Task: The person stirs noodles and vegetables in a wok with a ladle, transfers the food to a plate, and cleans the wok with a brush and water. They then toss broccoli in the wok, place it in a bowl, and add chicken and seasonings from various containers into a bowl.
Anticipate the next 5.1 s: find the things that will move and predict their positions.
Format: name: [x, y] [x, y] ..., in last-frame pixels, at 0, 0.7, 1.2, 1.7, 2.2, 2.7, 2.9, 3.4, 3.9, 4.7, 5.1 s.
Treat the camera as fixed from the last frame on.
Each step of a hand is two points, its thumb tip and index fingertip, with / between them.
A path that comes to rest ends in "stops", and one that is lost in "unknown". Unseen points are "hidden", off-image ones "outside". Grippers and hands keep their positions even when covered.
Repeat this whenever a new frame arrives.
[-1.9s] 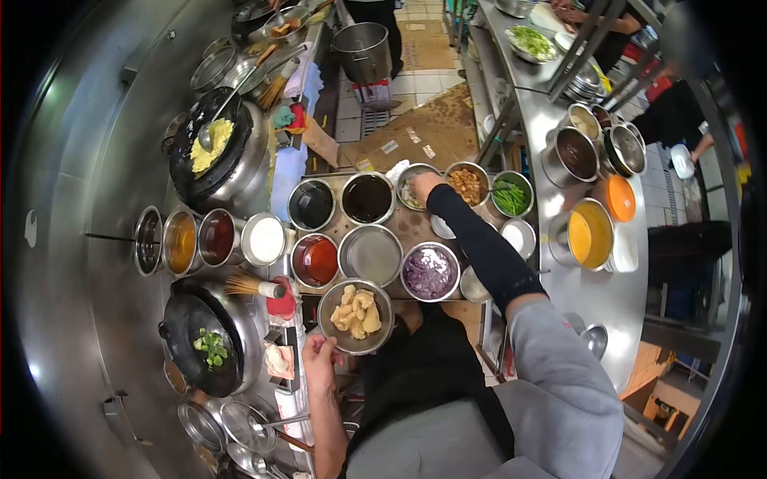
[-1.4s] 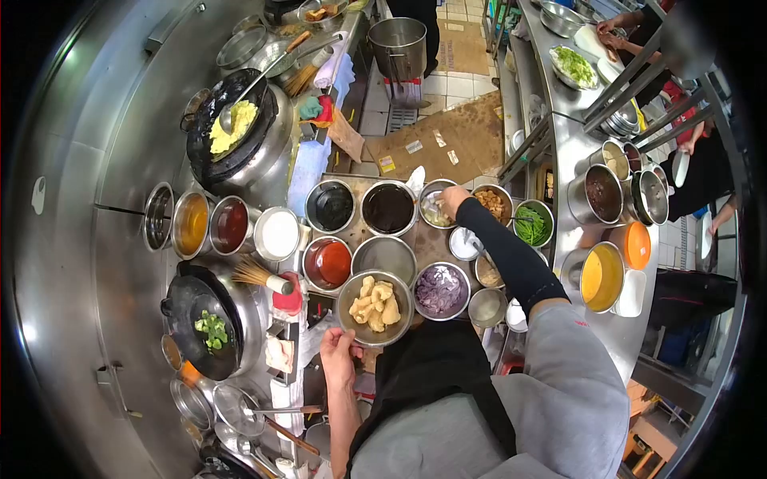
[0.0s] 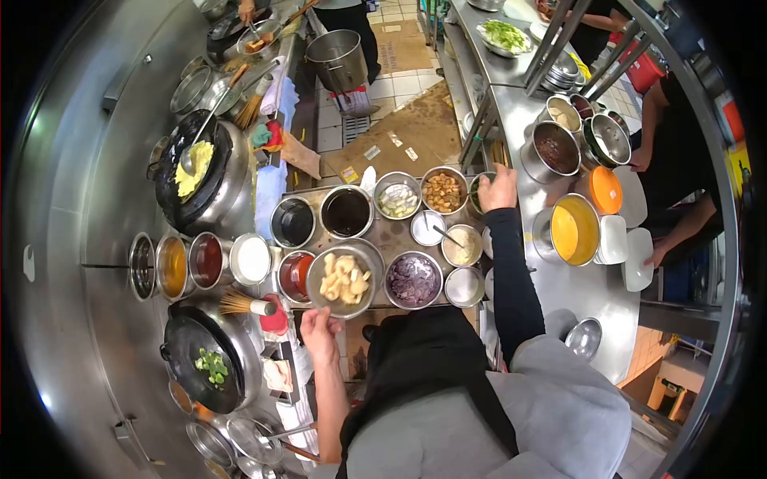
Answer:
steel bowl of chicken pieces: [343, 281] [366, 280] [376, 267] [386, 231] [388, 226] [381, 228] [379, 225] [407, 211] [358, 281] [389, 336] [396, 339]
large steel spoon: [463, 193] [450, 193] [451, 205] [458, 210] [453, 202] [451, 199] [448, 197] [454, 185] hidden hidden hidden
small steel seasoning spoon: hidden [524, 272] [524, 272] [524, 272] [524, 272] [524, 272] [524, 272] [524, 272] [524, 272] [514, 303] [505, 297]
left hand: [325, 308]/[322, 310] [345, 305]/[342, 307] [353, 291]/[349, 294] [366, 253]/[361, 257] [369, 246]/[364, 249] [361, 249]/[356, 253] [360, 245]/[356, 249] [386, 231]/[381, 233] [339, 308]/[335, 311] [368, 360]/[364, 361] [374, 362]/[370, 364]
right hand: [487, 175]/[495, 165] [457, 195]/[453, 195] [463, 207]/[457, 204] [482, 215]/[476, 211] [479, 209]/[472, 206] [469, 201]/[461, 199] [474, 203]/[466, 199] [481, 200]/[476, 192] [551, 290]/[551, 287] [521, 309]/[518, 306] [513, 299]/[511, 295]

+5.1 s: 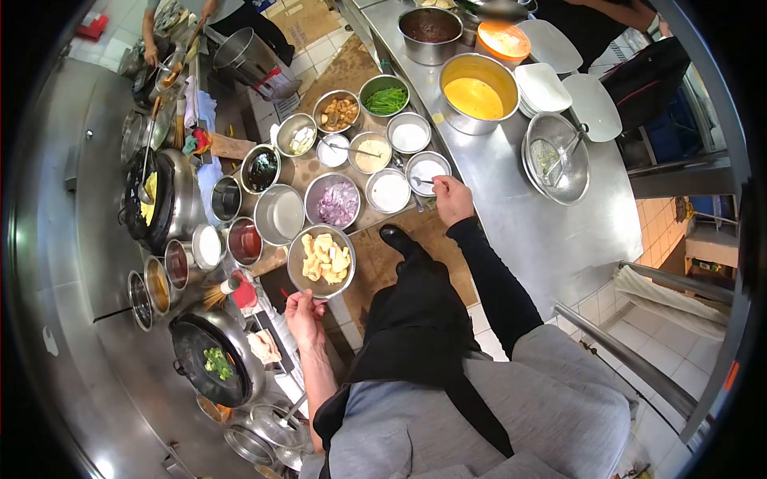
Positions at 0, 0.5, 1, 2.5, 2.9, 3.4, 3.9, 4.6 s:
steel bowl of chicken pieces: [321, 261] [342, 240] [383, 214] [383, 198] [345, 220] [336, 202] [343, 194] [324, 221]
small steel seasoning spoon: [424, 181] [449, 185] [452, 175] [419, 133] [405, 137] [419, 137] [429, 138] [362, 155]
left hand: [306, 290]/[304, 294] [323, 266]/[320, 270] [361, 234]/[357, 237] [359, 222]/[353, 226] [324, 246]/[321, 249] [318, 228]/[316, 233] [326, 218]/[322, 223] [308, 248]/[305, 254]
right hand: [438, 182]/[437, 180] [474, 187]/[467, 185] [481, 180]/[475, 177] [438, 140]/[435, 139] [418, 140]/[416, 139] [451, 138]/[444, 137] [457, 137]/[450, 138] [376, 158]/[374, 155]

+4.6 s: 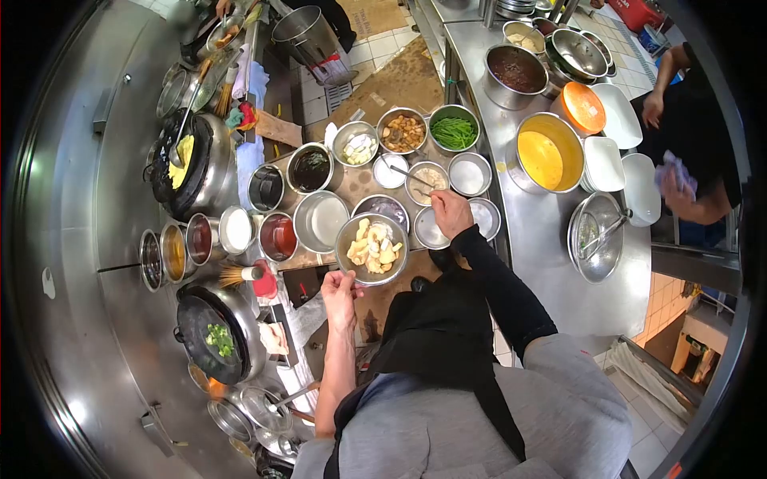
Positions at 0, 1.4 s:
steel bowl of chicken pieces: [372, 248] [360, 272]
small steel seasoning spoon: [425, 193] [437, 234]
left hand: [351, 271]/[346, 275] [341, 294]/[336, 297]
right hand: [436, 197]/[435, 193] [455, 235]/[451, 233]

